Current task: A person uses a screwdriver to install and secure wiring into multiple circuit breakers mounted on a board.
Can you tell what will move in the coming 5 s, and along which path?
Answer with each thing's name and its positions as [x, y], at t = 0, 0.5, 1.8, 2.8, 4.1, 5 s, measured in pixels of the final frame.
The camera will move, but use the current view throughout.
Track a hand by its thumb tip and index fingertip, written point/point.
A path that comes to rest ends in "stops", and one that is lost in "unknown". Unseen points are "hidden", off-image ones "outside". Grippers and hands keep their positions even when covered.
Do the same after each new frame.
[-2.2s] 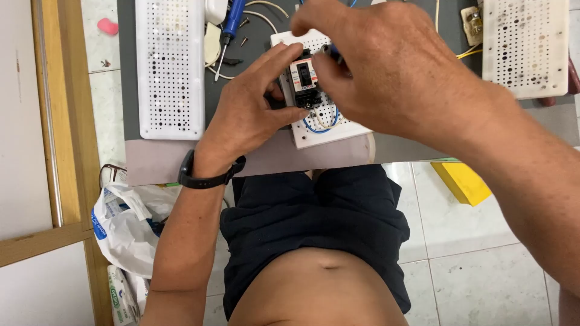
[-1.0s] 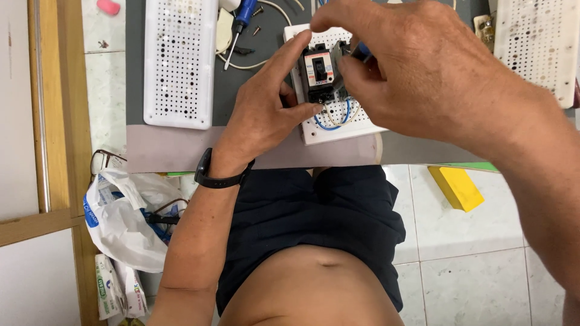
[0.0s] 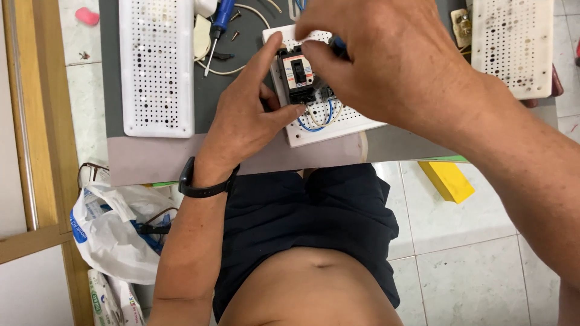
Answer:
left hand: [302, 109]/[278, 33] [302, 103]/[278, 31] [305, 102]/[304, 49] [307, 102]/[302, 43] [309, 105]/[298, 30] [296, 101]/[281, 37]
right hand: [321, 40]/[304, 34] [332, 50]/[285, 26] [318, 79]/[306, 30] [339, 47]/[335, 42] [319, 25]/[326, 29] [304, 29]/[294, 15]

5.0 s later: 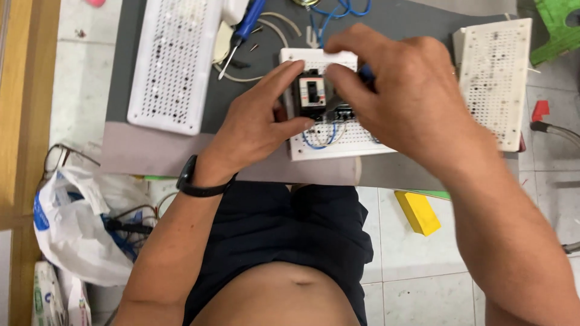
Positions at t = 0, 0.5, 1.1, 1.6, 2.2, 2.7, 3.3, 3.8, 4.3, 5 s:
screwdriver with blue and black handle: [362, 77] [349, 84] [355, 85] hidden hidden hidden [349, 82] [353, 85] [362, 84] [352, 86]
left hand: [307, 122]/[303, 62] [306, 124]/[302, 64] [310, 123]/[308, 63] [318, 119]/[317, 64] [309, 124]/[323, 72] [312, 125]/[321, 79] [307, 122]/[306, 65] stops
right hand: [336, 61]/[329, 48] [349, 88]/[318, 51] [330, 75]/[327, 55] [340, 73]/[318, 30] [349, 88]/[321, 60] [352, 79]/[355, 86] [324, 77]/[319, 39] [326, 76]/[325, 51] [346, 73]/[329, 55] [347, 87]/[323, 43]

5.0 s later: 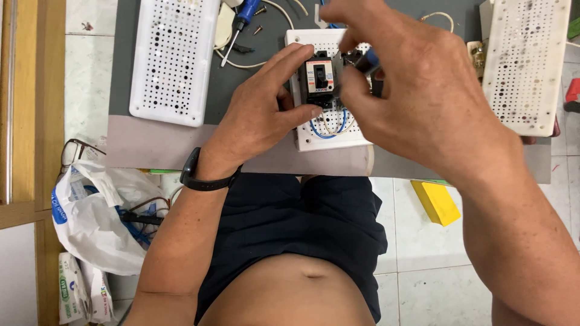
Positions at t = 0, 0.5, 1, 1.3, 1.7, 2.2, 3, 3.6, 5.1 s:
screwdriver with blue and black handle: [362, 65] [365, 61] [369, 67] [369, 63] [364, 60] [355, 65] [338, 65] [353, 61] [367, 63]
right hand: [356, 67]/[328, 17] [352, 54]/[343, 13] [368, 49]/[378, 77] [355, 37]/[379, 67] [352, 38]/[359, 27] [362, 64]/[345, 37] [318, 48]/[319, 27] [337, 53]/[320, 27] [338, 61]/[330, 8]

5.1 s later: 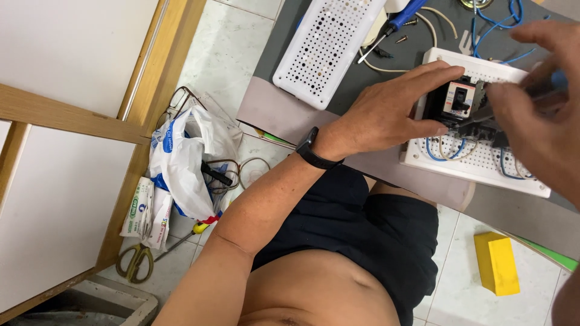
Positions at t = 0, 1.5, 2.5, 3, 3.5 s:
screwdriver with blue and black handle: [530, 94] [532, 115] [532, 103] [529, 95] [536, 103]
right hand: [496, 84]/[513, 31] [539, 85]/[525, 70] [501, 89]/[502, 75] [519, 86]/[545, 85] [529, 81]/[521, 65]

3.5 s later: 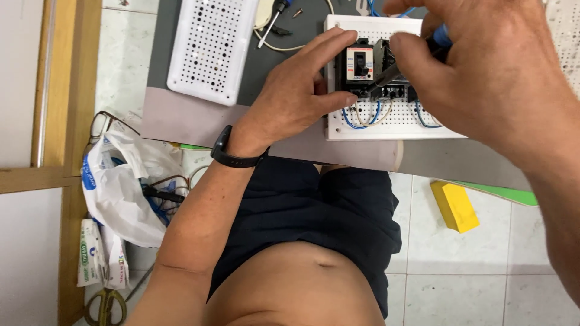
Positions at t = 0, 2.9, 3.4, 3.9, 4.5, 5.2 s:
screwdriver with blue and black handle: [420, 53] [416, 42] [420, 48] [425, 44] [415, 62] [411, 49]
right hand: [408, 33]/[399, 17] [400, 31]/[401, 27] [421, 51]/[401, 21] [420, 49]/[443, 56] [411, 64]/[374, 41] [397, 49]/[390, 22]

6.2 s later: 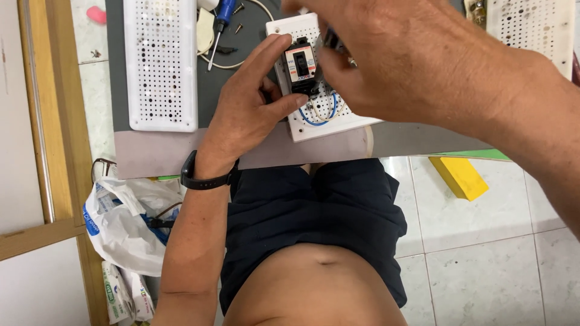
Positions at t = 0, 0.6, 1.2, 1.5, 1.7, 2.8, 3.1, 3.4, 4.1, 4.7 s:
screwdriver with blue and black handle: [329, 40] [319, 52] hidden hidden hidden hidden hidden [331, 50] [338, 41] [356, 39]
right hand: [329, 42]/[292, 6] [330, 49]/[285, 34] [314, 25]/[321, 40] [301, 46]/[316, 39] [317, 63]/[287, 49] [302, 66]/[286, 47] [302, 53]/[305, 47] [315, 50]/[304, 35] [300, 39]/[315, 12] [324, 32]/[317, 23]

